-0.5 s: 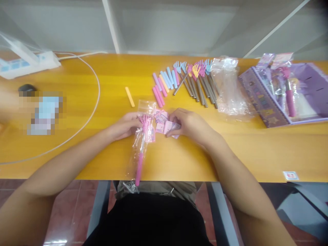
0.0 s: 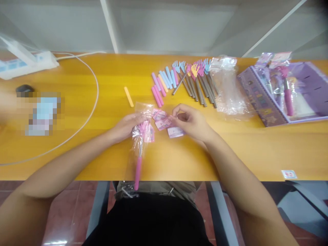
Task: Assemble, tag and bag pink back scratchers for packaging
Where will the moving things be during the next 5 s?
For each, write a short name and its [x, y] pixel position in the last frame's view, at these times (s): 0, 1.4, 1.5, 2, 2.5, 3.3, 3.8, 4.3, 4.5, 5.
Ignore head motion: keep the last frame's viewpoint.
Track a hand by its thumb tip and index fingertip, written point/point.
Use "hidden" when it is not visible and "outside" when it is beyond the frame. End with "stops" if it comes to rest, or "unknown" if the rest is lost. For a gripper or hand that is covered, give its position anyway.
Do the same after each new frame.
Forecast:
pink back scratcher in clear bag: [139, 154] [149, 168] [149, 168] [149, 169] [146, 169] [146, 168] [146, 168] stops
pink paper tag: [163, 123] [156, 130] [156, 130] [159, 125] [164, 113] [159, 116] [156, 121] [158, 119] stops
left hand: [148, 119]/[148, 122] [154, 145]/[156, 111] [154, 147]/[158, 115] [154, 146]/[153, 113] [153, 146]/[163, 123] [153, 144]/[155, 122] [153, 145]/[156, 120] [152, 147]/[155, 118] [152, 148]/[157, 118] [154, 150]/[158, 116]
right hand: [167, 117]/[175, 118] [161, 131]/[164, 135] [161, 131]/[165, 135] [162, 128]/[163, 128] [164, 118]/[170, 120] [164, 119]/[166, 118] [165, 119]/[160, 117] [166, 118]/[164, 118] [165, 118]/[165, 118] [163, 118]/[166, 118]

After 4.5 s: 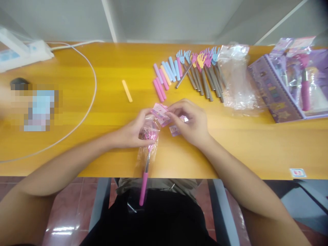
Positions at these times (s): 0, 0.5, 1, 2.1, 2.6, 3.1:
pink paper tag: [160, 114] [159, 114] [158, 117] [155, 124] stops
right hand: [167, 114]/[167, 113] [165, 113]/[168, 113] [165, 116]/[161, 112] [161, 125]/[160, 118] [159, 127]/[156, 127] [157, 125]/[157, 116]

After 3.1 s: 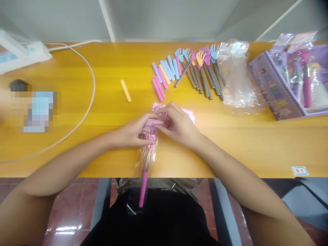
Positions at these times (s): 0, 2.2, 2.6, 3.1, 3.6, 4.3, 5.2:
pink back scratcher in clear bag: [146, 168] hidden outside stops
pink paper tag: [153, 124] hidden [311, 34] stops
pink telescopic back scratcher: hidden hidden hidden [218, 73] [219, 73] [221, 53] [148, 75]
left hand: [153, 145]/[162, 120] [143, 113]/[147, 107] [143, 114]/[147, 108] [146, 117]/[148, 111] [145, 117]/[148, 111] [146, 117]/[149, 112] [144, 114]/[147, 110]

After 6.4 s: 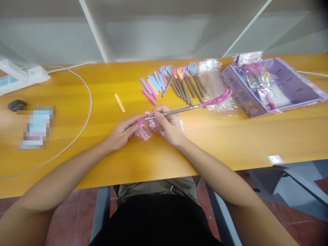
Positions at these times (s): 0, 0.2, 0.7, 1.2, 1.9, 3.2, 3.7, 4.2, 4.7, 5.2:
pink telescopic back scratcher: [189, 108] [192, 108] [188, 108] [182, 105] [179, 106] [161, 116] [158, 118] [157, 110] [142, 118] [137, 122]
pink handle grip: [139, 122] [141, 123] [140, 123] [138, 126] [135, 121] [133, 123] [135, 125] [123, 122] [109, 119] [101, 125]
left hand: [140, 125]/[146, 116] [139, 125]/[147, 120] [142, 126]/[145, 119] [143, 128]/[144, 125] [143, 123]/[140, 120] [141, 123]/[138, 121] [144, 125]/[144, 121] unknown
right hand: [154, 112]/[151, 118] [158, 109]/[155, 115] [153, 113]/[149, 122] [151, 114]/[148, 125] [211, 85]/[202, 85] [172, 99]/[175, 111] [165, 106]/[171, 114] [163, 103]/[169, 105] [152, 118]/[147, 116] [145, 121]/[152, 126]

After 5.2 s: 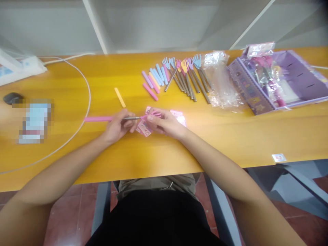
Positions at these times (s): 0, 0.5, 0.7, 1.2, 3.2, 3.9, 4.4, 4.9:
pink telescopic back scratcher: [137, 118] [138, 115] [144, 105] [172, 82] [156, 89] [129, 111] [134, 119] [142, 113]
pink handle grip: [99, 120] [101, 123] [94, 115] [47, 93] [83, 109] [90, 114] [94, 118] [108, 114]
left hand: [129, 104]/[123, 126] [131, 108]/[119, 125] [119, 97]/[109, 116] [74, 75]/[71, 97] [106, 93]/[103, 108] [120, 102]/[111, 117] [127, 106]/[123, 125] [115, 95]/[118, 121]
right hand: [146, 116]/[153, 122] [154, 106]/[161, 121] [183, 87]/[176, 107] [273, 73]/[260, 91] unknown

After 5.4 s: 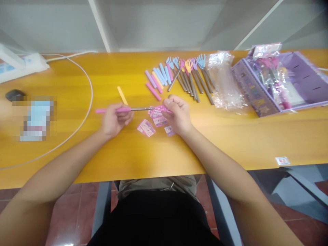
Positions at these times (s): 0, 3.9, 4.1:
pink telescopic back scratcher: [147, 109] [158, 95] [139, 115]
pink handle grip: [113, 110] [99, 107] [103, 117]
left hand: [124, 99]/[113, 114] [114, 94]/[108, 109] [127, 109]/[116, 120]
right hand: [164, 99]/[173, 109] [186, 83]/[179, 93] [157, 104]/[154, 112]

